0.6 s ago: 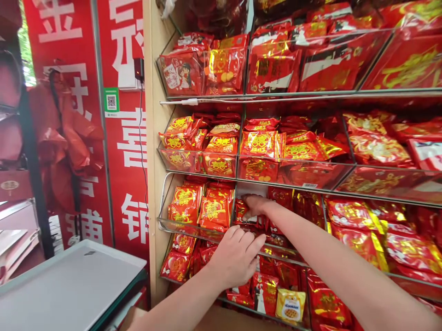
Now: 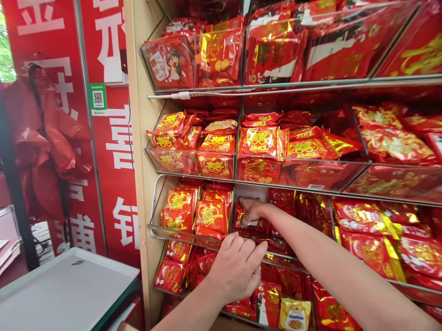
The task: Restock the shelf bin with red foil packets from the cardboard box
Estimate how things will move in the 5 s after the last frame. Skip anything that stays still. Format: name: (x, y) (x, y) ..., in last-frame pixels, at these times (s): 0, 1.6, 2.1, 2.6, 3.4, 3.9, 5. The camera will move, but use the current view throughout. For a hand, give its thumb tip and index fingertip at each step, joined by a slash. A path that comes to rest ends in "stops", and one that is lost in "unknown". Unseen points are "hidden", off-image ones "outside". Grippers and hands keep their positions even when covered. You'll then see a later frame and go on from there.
red foil packet with bride and groom print: (244, 216) (246, 224) (255, 214) (277, 205) (268, 205) (280, 205) (274, 213)
right hand: (239, 220)/(238, 204) (234, 219)/(240, 219) (250, 210)/(249, 206) (287, 205)/(274, 192) (289, 217)/(282, 203) (287, 205)/(285, 193) (286, 206)/(280, 196)

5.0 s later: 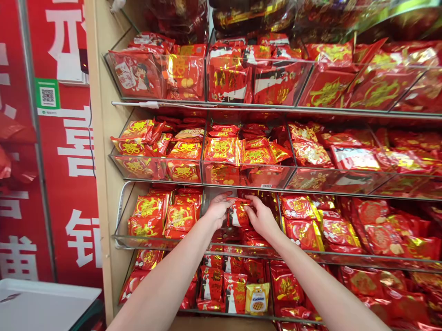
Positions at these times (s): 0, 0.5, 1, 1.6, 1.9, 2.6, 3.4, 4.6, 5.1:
red foil packet with bride and groom print: (239, 213) (242, 211) (245, 207) (244, 211) (245, 210) (215, 212) stops
red foil packet with bride and groom print: hidden hidden hidden hidden hidden hidden hidden (252, 236) (244, 249)
left hand: (233, 198)/(232, 193) (238, 197)/(233, 193) (246, 205)/(242, 201) (244, 207)/(237, 195) (236, 229)/(236, 218) (221, 262)/(229, 243) stops
right hand: (247, 206)/(244, 198) (251, 203)/(249, 201) (248, 206)/(250, 197) (248, 209)/(246, 200) (249, 209)/(246, 200) (217, 207)/(218, 204) (217, 206)/(219, 201) (252, 240)/(248, 234) (252, 244)/(252, 245)

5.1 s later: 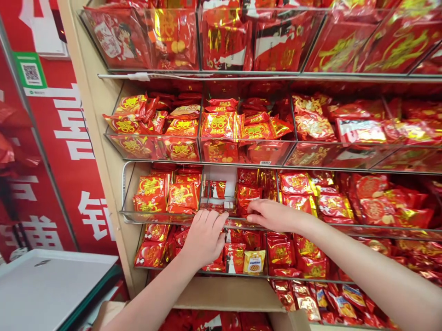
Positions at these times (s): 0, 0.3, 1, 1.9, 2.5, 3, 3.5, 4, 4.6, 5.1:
red foil packet with bride and groom print: (242, 222) (241, 220) (240, 199) (215, 189) (214, 193) (216, 193) stops
left hand: (222, 232)/(228, 215) (221, 231)/(228, 215) (236, 192)/(235, 187) (237, 228)/(241, 218) stops
right hand: (249, 217)/(249, 218) (250, 220)/(247, 216) (247, 192)/(251, 194) (217, 183)/(220, 180) (217, 189)/(221, 182) (219, 184)/(225, 181) (216, 186)/(221, 183) (218, 186)/(221, 181) (218, 183)/(221, 177) (238, 205)/(239, 199)

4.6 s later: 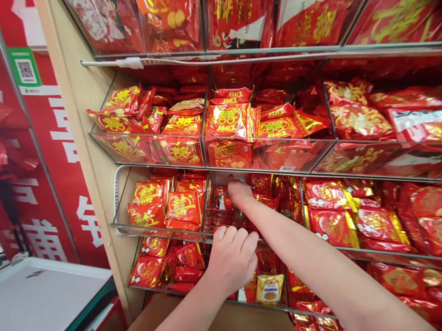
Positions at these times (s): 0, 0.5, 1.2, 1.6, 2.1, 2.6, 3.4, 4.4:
red foil packet with bride and groom print: hidden (271, 226) (274, 227) (270, 222) (264, 232) (264, 230) (249, 207) (252, 210)
left hand: (253, 247)/(256, 235) (252, 247)/(255, 234) (264, 232)/(256, 237) (252, 234)/(265, 218) (261, 231)/(264, 229) (249, 198)/(254, 210) (250, 201)/(240, 195) (248, 199)/(240, 198)
right hand: (225, 189)/(228, 182) (250, 219)/(251, 210) (271, 230)/(275, 229) (273, 226)/(270, 221) (265, 239)/(264, 242) (273, 252)/(256, 233) (255, 200)/(251, 190) (258, 198)/(260, 199)

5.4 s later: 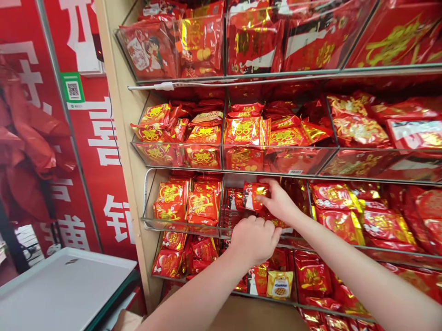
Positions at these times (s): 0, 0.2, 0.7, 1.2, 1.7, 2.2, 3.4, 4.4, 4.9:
red foil packet with bride and groom print: (256, 197) (236, 195) (232, 200) (233, 200) (236, 200) (236, 200) hidden hidden hidden
red foil packet with bride and groom print: hidden hidden hidden hidden (272, 212) (271, 219) (262, 205) (233, 200) (239, 197)
left hand: (278, 227)/(270, 228) (279, 232)/(269, 234) (275, 232)/(268, 233) (275, 232)/(268, 234) (279, 228)/(269, 233) (273, 226)/(270, 226) (255, 207)/(253, 195) (273, 236)/(267, 236) (266, 222)/(268, 221)
right hand: (257, 195)/(259, 181) (239, 191)/(241, 184) (235, 196)/(238, 192) (235, 197)/(239, 191) (263, 205)/(261, 203) (275, 225)/(272, 220) (260, 199)/(261, 195) (234, 198)/(238, 190) (264, 212)/(265, 207)

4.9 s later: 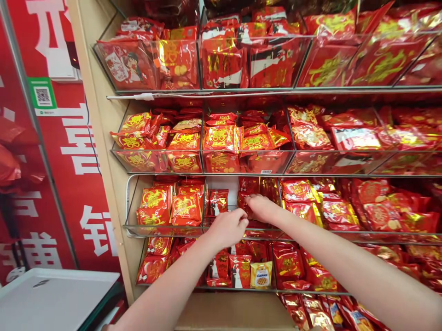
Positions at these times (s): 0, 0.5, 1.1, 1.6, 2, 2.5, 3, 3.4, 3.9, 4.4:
red foil packet with bride and groom print: (250, 208) (244, 198) (235, 215) (216, 206) stops
left hand: (245, 220)/(247, 219) (235, 202)/(228, 191) (227, 207)/(229, 203) (252, 231)/(242, 232) (251, 233)/(242, 233) (252, 234)/(243, 234) (252, 234)/(243, 234) (252, 234)/(243, 234) (253, 230)/(241, 234) (248, 235)/(242, 235)
right hand: (246, 212)/(247, 207) (243, 192)/(244, 185) (239, 204)/(243, 204) (217, 200)/(219, 198) (215, 209)/(219, 199) (215, 214)/(221, 193) (214, 217)/(224, 190) (212, 212)/(224, 188) (244, 216)/(242, 216) unknown

